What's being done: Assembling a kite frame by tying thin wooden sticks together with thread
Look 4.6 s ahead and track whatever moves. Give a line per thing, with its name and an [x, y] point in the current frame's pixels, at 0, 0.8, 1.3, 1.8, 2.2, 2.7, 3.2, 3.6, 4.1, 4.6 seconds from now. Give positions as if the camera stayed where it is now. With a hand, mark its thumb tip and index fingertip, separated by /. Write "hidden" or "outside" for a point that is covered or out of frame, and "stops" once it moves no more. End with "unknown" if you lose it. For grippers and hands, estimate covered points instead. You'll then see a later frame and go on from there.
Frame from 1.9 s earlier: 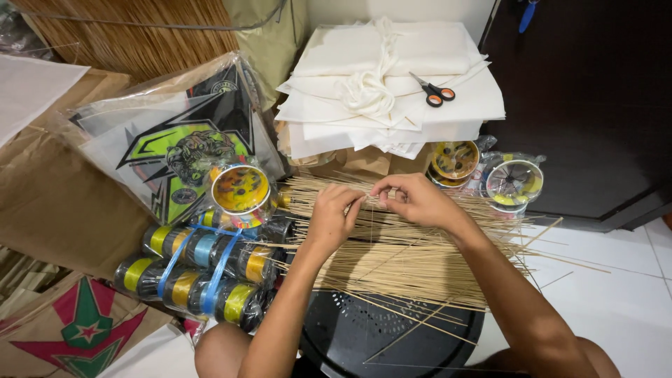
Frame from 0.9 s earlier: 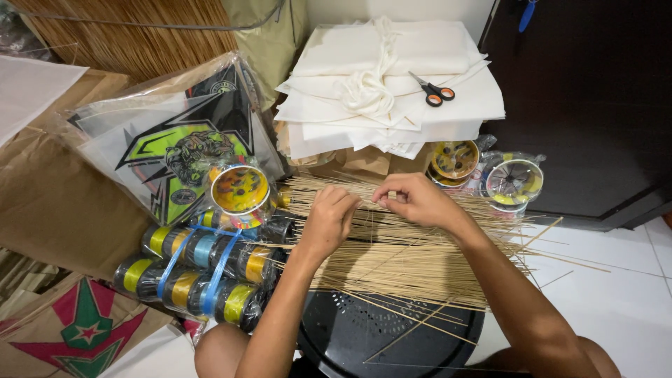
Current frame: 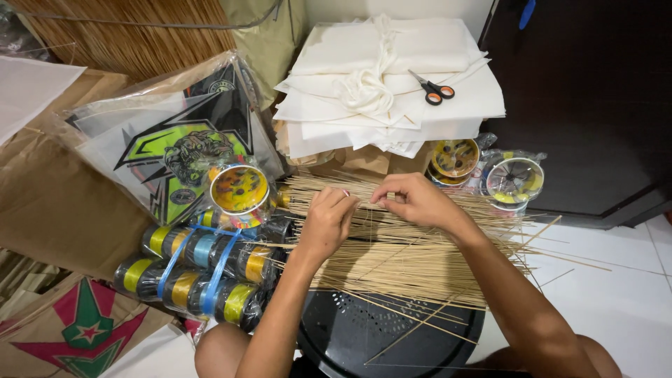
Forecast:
left hand: [356, 205]/[359, 205] [354, 205]/[359, 205] [356, 204]/[359, 204] [358, 206]/[360, 205] [358, 204]/[360, 203] [367, 212]/[369, 210] [365, 210]/[367, 210] [362, 201]/[365, 204] stops

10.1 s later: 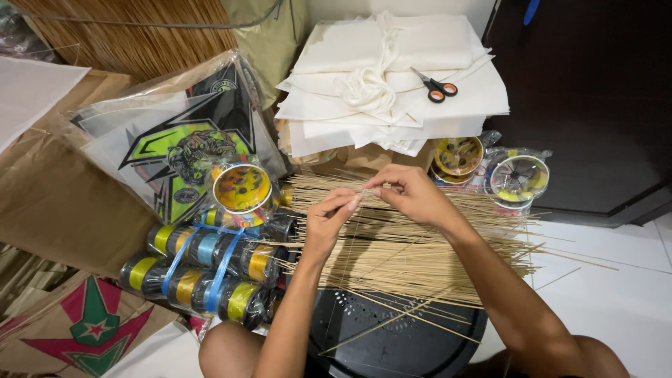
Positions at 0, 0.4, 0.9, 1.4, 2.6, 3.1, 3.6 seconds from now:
thin white thread: [358, 210] [360, 210] [362, 209] [353, 186] [363, 211] stops
left hand: [359, 203]/[363, 197] [362, 200]/[363, 192] [365, 197]/[362, 185] [315, 191]/[317, 179] [365, 200]/[365, 201] [367, 207]/[367, 206] [364, 198]/[365, 197]

